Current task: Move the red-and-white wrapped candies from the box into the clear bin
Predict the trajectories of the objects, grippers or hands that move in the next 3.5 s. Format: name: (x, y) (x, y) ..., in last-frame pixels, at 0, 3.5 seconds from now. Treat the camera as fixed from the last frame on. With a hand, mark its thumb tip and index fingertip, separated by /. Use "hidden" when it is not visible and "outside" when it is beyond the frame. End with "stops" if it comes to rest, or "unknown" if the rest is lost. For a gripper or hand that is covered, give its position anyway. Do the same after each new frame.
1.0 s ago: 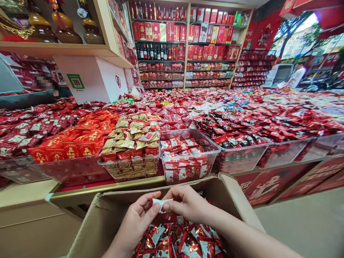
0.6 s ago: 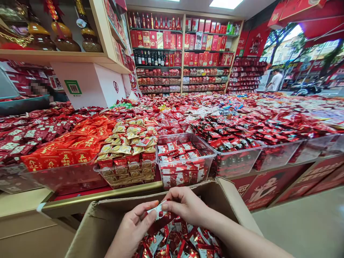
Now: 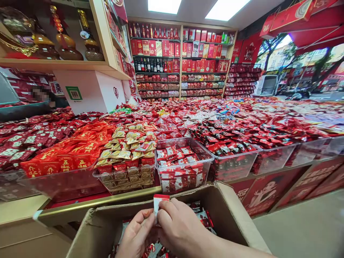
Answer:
left hand: (154, 213)/(157, 210) outside/(156, 229)
right hand: (160, 229)/(160, 225) (168, 240)/(167, 232)

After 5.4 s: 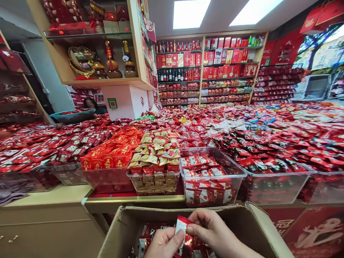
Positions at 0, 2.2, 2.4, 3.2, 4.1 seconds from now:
right hand: (188, 229)/(190, 228) (212, 157)/(212, 160) (213, 156)/(213, 160) (193, 256)/(187, 248) (185, 210)/(185, 222)

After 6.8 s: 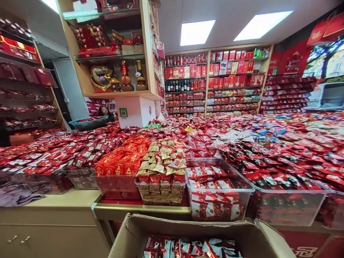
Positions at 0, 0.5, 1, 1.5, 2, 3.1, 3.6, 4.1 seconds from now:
red-and-white wrapped candy: hidden hidden (181, 255) (183, 242) (186, 251) (209, 183) (212, 183) hidden

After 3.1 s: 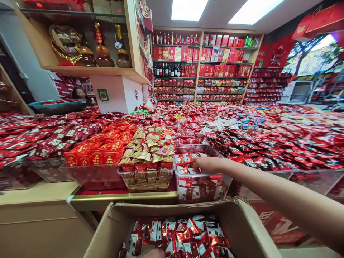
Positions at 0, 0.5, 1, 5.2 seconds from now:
right hand: (201, 173)/(199, 176) (200, 180)/(200, 176) (197, 170)/(200, 172) (201, 232)/(203, 231)

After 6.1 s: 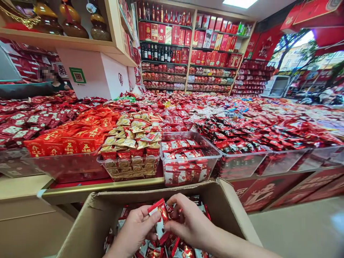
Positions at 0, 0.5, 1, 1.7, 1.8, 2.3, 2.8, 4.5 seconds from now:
left hand: (165, 211)/(165, 214) outside outside (167, 216)/(168, 216) (166, 214)/(168, 216) (170, 220)/(162, 195) (172, 219)/(164, 203) unknown
right hand: (165, 233)/(167, 212) (193, 228)/(187, 223) (193, 237)/(191, 225) (173, 231)/(168, 231) (172, 229)/(168, 227) (180, 206)/(172, 196) (170, 237)/(170, 216) (209, 151)/(205, 149)

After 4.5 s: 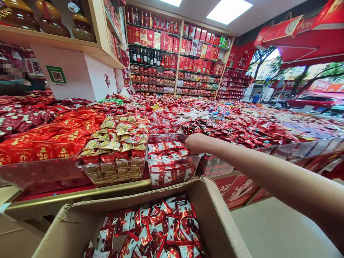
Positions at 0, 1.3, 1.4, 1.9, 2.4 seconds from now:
red-and-white wrapped candy: hidden hidden hidden (152, 227) (155, 220)
right hand: (193, 152)/(190, 151) outside/(167, 247) outside/(164, 244) (156, 216)/(162, 219) (160, 200)/(163, 207)

